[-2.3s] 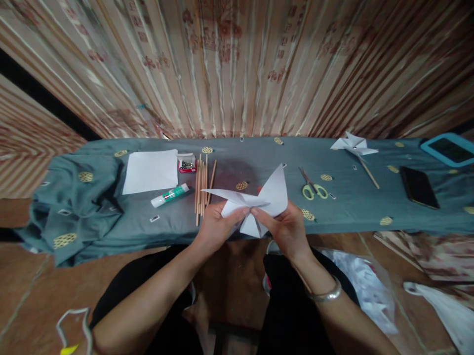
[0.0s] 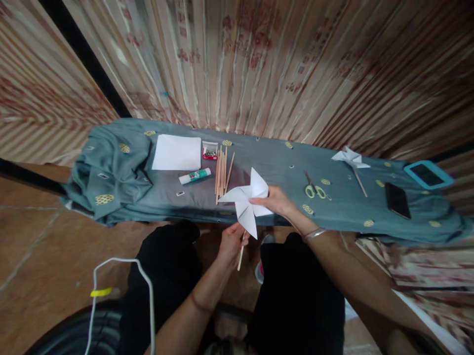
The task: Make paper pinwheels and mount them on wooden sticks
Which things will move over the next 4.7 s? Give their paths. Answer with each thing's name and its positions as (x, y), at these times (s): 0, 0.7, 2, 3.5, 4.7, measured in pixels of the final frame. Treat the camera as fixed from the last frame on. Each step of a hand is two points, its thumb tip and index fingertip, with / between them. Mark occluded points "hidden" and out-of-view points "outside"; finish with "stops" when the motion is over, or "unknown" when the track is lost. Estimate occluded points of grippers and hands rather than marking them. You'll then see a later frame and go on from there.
wooden stick: (242, 248) (254, 242) (256, 239) stops
left hand: (254, 223)/(250, 230) (262, 219)/(259, 223) (261, 218)/(259, 223) (261, 217)/(259, 221) (263, 220)/(266, 222)
right hand: (248, 202)/(251, 195) (256, 203)/(262, 174) (256, 203)/(261, 177) unknown

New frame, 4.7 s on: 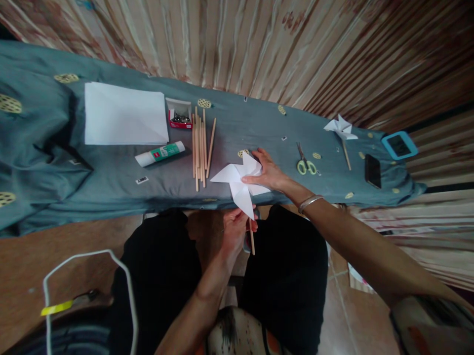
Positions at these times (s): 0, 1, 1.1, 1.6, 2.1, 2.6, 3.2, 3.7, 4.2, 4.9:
white paper pinwheel: (241, 180) (239, 177) (239, 176) (251, 173) (270, 138) (271, 99) (267, 94) (288, 110) (293, 108) (284, 104)
wooden stick: (251, 228) (249, 228) (248, 228) (251, 223) (267, 199) (265, 163) (261, 147) (269, 159) (262, 157) (267, 157)
left hand: (255, 208)/(257, 208) (255, 210)/(253, 207) (256, 210)/(254, 206) (261, 203)/(256, 201) (281, 182)/(267, 180) (280, 151)/(270, 145) (272, 159)/(266, 153) (276, 168)/(268, 162) (269, 164)/(267, 160) (272, 166)/(271, 158)
right hand: (241, 182)/(249, 152) (240, 178)/(250, 151) (240, 177)/(249, 150) (263, 156)/(261, 142) (301, 151)/(283, 145) (254, 190)/(250, 190) (259, 171)/(251, 171) (296, 148)/(301, 127) (272, 164)/(283, 162) (277, 157)/(275, 149)

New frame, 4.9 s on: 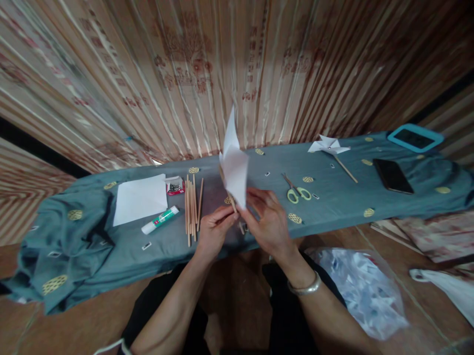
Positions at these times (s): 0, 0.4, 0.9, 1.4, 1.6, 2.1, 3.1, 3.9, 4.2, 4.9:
white paper pinwheel: (234, 166) (224, 173) (237, 174) (229, 176) (226, 175) (215, 168) (249, 175) (246, 172) (258, 181) (248, 176)
wooden stick: (234, 207) (235, 218) (238, 223) (237, 227) (237, 225) (230, 220) (242, 215) (240, 222) (246, 224) (241, 218)
left hand: (240, 215)/(239, 207) (240, 219)/(238, 212) (244, 223)/(242, 216) (240, 222)/(240, 217) (240, 221)/(240, 215) (234, 217)/(233, 210) (248, 237)/(248, 230) (246, 235)/(246, 229) (250, 241)/(252, 235) (245, 238)/(246, 232)
right hand: (239, 206)/(238, 199) (248, 208)/(248, 204) (267, 198)/(255, 182) (261, 201)/(252, 188) (256, 204)/(249, 189) (232, 243)/(237, 247) (281, 194)/(272, 174) (293, 190)/(291, 164) (294, 187)/(289, 156) (292, 190)/(287, 169)

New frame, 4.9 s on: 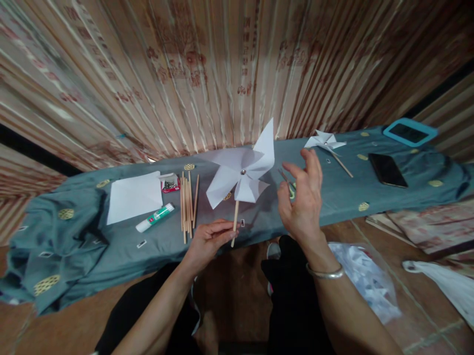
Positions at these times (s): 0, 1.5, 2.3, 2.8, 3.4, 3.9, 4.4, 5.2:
white paper pinwheel: (241, 172) (255, 222) (255, 222) (255, 222) (260, 236) (258, 205) (230, 215) (216, 219)
wooden stick: (236, 214) (228, 203) (226, 195) stops
left hand: (239, 234)/(241, 228) (242, 220)/(239, 217) (230, 220)/(230, 203) (245, 229)/(251, 220) (250, 233)/(252, 220) (231, 225)/(235, 221) (237, 227)/(238, 220) (224, 229)/(226, 218)
right hand: (286, 185)/(281, 164) (264, 179)/(258, 171) (260, 166)/(255, 162) (259, 168)/(253, 166) (259, 223)/(255, 211) (271, 193)/(274, 177) (229, 262)/(222, 248) (254, 226)/(255, 199)

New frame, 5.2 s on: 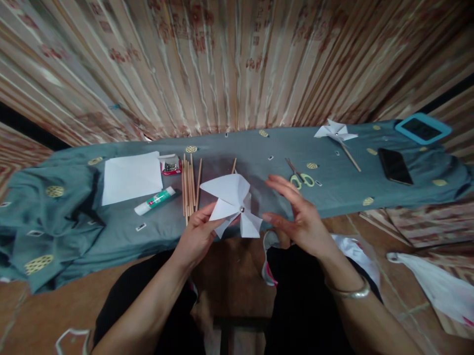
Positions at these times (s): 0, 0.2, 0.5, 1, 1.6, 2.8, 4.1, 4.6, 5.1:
white paper pinwheel: (234, 204) (244, 214) (245, 215) (245, 216) (249, 221) (280, 215) (282, 211) (293, 211) (293, 207)
wooden stick: (234, 168) (234, 168) (234, 168) (234, 168) (234, 168) (230, 180) (254, 205) (256, 203) (257, 201)
left hand: (233, 216)/(234, 204) (239, 221)/(240, 211) (240, 224)/(241, 216) (239, 226)/(239, 224) (240, 231)/(248, 225) (232, 176)/(232, 169) (246, 218)/(235, 221) unknown
right hand: (265, 214)/(266, 186) (252, 219)/(252, 192) (253, 225)/(254, 193) (248, 226)/(251, 216) (254, 223)/(253, 204) (273, 217)/(264, 215) (272, 220)/(258, 214) (277, 218)/(258, 213) (276, 217)/(257, 212)

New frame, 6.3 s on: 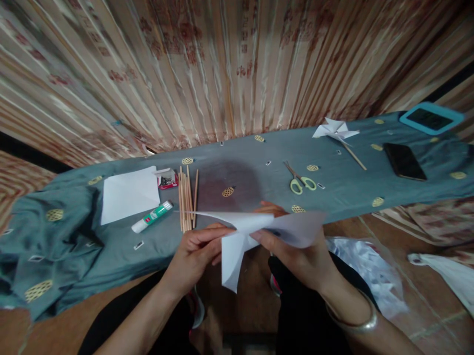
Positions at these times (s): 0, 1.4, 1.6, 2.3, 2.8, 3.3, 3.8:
white paper pinwheel: (248, 233) (232, 212) stops
left hand: (232, 243)/(235, 242) (226, 229)/(233, 228) (224, 227)/(232, 229) (231, 228)/(229, 218) (229, 227)/(230, 221) (231, 224)/(228, 219) (230, 219)/(229, 219)
right hand: (254, 231)/(254, 232) (233, 219)/(235, 219) (233, 217)/(236, 216) (230, 217)/(232, 214) stops

